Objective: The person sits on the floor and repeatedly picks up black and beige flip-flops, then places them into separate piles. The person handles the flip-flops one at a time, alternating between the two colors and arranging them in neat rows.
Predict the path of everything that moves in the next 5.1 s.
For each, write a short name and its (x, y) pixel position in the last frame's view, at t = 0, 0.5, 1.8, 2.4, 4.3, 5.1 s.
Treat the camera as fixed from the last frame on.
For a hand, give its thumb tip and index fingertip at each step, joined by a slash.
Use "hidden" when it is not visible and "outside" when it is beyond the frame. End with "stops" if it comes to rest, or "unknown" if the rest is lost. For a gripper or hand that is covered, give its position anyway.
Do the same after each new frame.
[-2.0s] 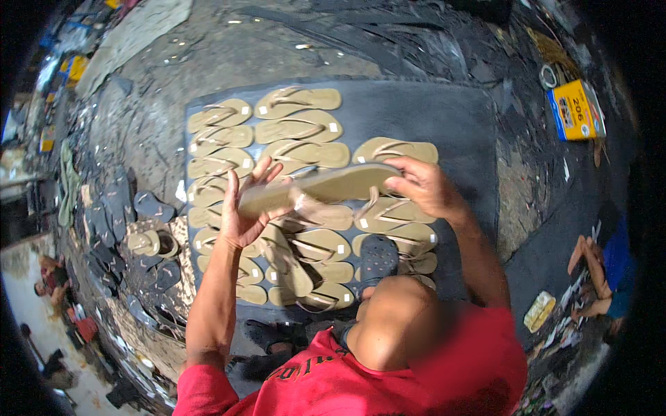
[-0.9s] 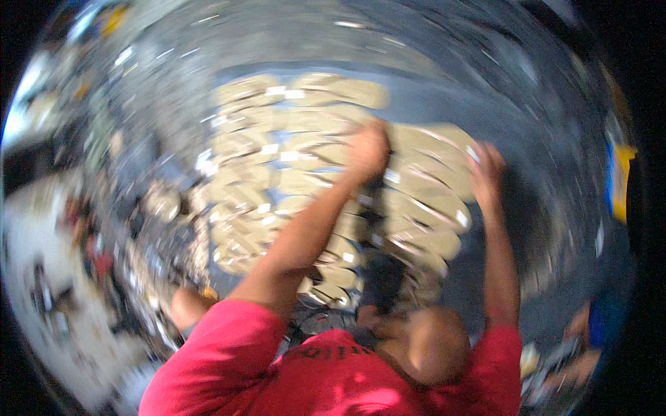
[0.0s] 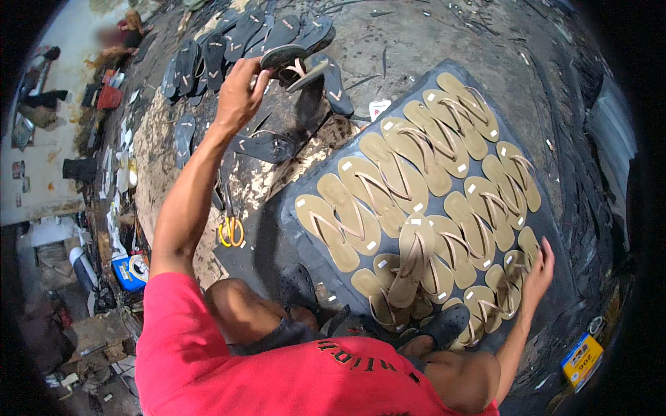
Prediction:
beige flip-flop with black sole: (283, 56) (377, 119) (375, 134) (323, 150) (546, 230) (537, 227)
beige flip-flop with black sole: (308, 76) (374, 215) (427, 198) (347, 132) stops
left hand: (270, 74)/(268, 63) (356, 111)/(365, 110) (365, 112)/(357, 103) (284, 86)/(285, 80) (527, 203)/(521, 196) (522, 216)/(520, 208)
right hand: (540, 253)/(544, 241) (401, 223)/(437, 160) (437, 183)/(443, 165) (405, 115)/(411, 104) (558, 252)/(563, 243) (549, 249)/(546, 242)

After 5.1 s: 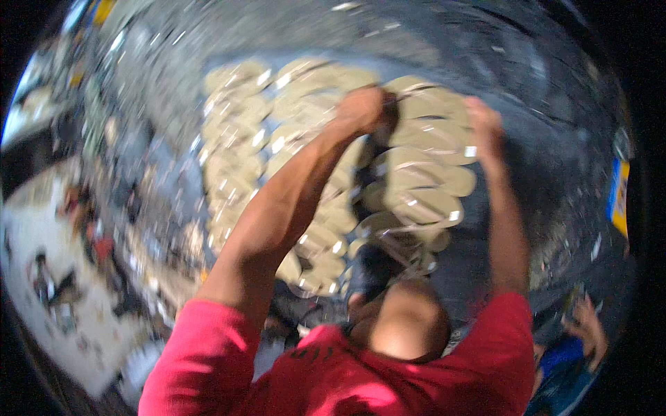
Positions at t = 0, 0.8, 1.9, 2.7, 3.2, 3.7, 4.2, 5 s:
beige flip-flop with black sole: (427, 102) (402, 82) stops
beige flip-flop with black sole: hidden (284, 287) (268, 275) (439, 290) (434, 281) (436, 284) (429, 283) (429, 283)
left hand: (384, 113)/(382, 104) (272, 288)/(298, 285) (250, 282)/(277, 271) (403, 280)/(401, 264) (398, 264)/(396, 256) (403, 266)/(412, 254) (358, 211)/(366, 190) (166, 209)/(165, 196)
right hand: (472, 110)/(467, 102) (301, 335)/(325, 301) (419, 244)/(422, 235) (467, 295)/(473, 284) (453, 288)/(460, 280) (456, 286)/(466, 281) (467, 288)/(476, 279) (471, 331)/(488, 318)

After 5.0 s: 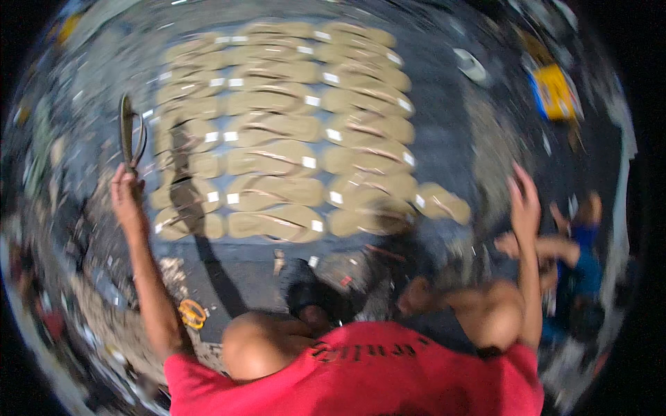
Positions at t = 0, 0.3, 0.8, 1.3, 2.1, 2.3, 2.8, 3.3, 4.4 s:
beige flip-flop with black sole: (130, 133) (465, 165) (438, 176) stops
beige flip-flop with black sole: hidden hidden hidden hidden (72, 214) (72, 214) (72, 214) (71, 212) (104, 151)
left hand: (132, 172)/(129, 164) (427, 139)/(423, 143) (404, 161)/(397, 157) (403, 157)/(401, 142) (140, 171)/(132, 166) (137, 235)/(123, 239) (120, 146)/(110, 143) (86, 198)/(84, 213) (141, 168)/(146, 146)
right hand: (513, 185)/(516, 168) (488, 181)/(489, 156) (455, 190)/(456, 180) (461, 196)/(469, 183) (466, 175)/(462, 165) (472, 163)/(468, 152) (204, 160)/(196, 150) (191, 155)/(185, 142) (192, 183)/(158, 165)

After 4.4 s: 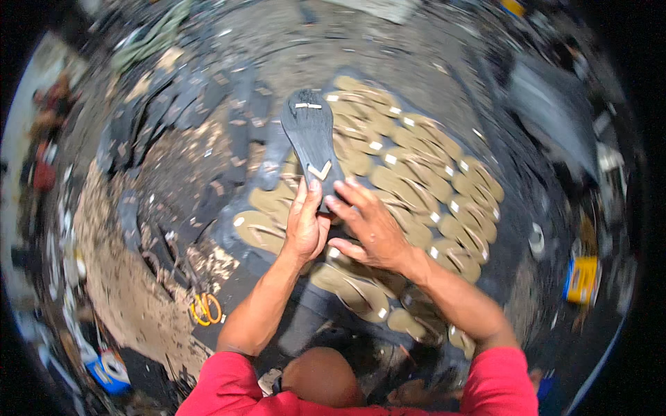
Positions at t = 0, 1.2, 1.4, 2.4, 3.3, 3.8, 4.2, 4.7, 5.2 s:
beige flip-flop with black sole: (274, 156) (274, 156) (274, 156) (274, 156) (502, 275) (479, 265) (483, 269) (496, 272) (500, 272)
beige flip-flop with black sole: (310, 144) (489, 295) stops
left hand: (310, 181)/(322, 164) (469, 267)/(465, 261) (468, 268)/(465, 261) (438, 214)/(448, 192) (508, 252)/(503, 261) (478, 245)/(472, 239) (479, 245)/(473, 241) (481, 270)/(494, 259) (440, 248)/(449, 233)
right hand: (343, 230)/(337, 198) (490, 311)/(492, 305) (488, 310)/(489, 305) (487, 326)/(486, 320) (526, 302)/(541, 282) (498, 291)/(501, 284) (496, 292)/(500, 287) (493, 298)/(496, 288) (500, 299)/(503, 291)

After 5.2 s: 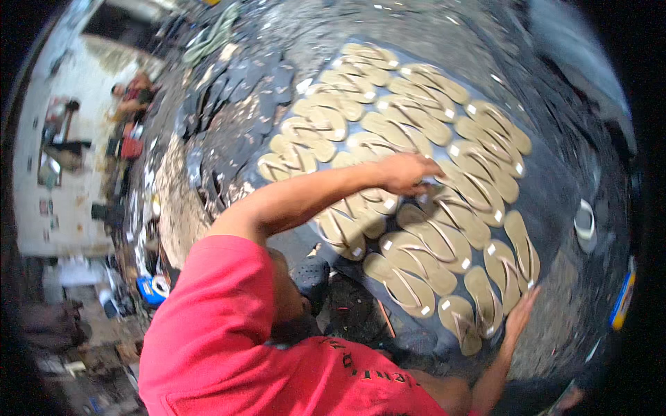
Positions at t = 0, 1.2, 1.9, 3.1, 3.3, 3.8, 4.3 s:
beige flip-flop with black sole: hidden (208, 123) (212, 124) (265, 58) (357, 14) (554, 219) (537, 230)
left hand: (424, 192)/(439, 177) (228, 111)/(221, 117) (209, 129)/(208, 138) (275, 100)/(277, 84) (363, 75)/(366, 49) (522, 169)/(516, 158) (509, 189)/(506, 187)
right hand: (528, 293)/(537, 287) (300, 134)/(301, 121) (303, 137)/(304, 122) (288, 121)/(269, 87) (371, 94)/(350, 49) (569, 257)/(576, 255) (539, 263)/(544, 259)

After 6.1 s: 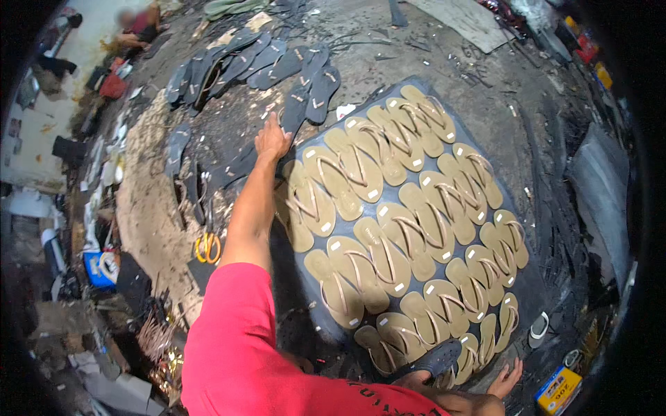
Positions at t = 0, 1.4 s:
left hand: (289, 137)/(273, 118) (528, 271)/(522, 264)
right hand: (509, 363)/(518, 356) (526, 333)/(532, 328)

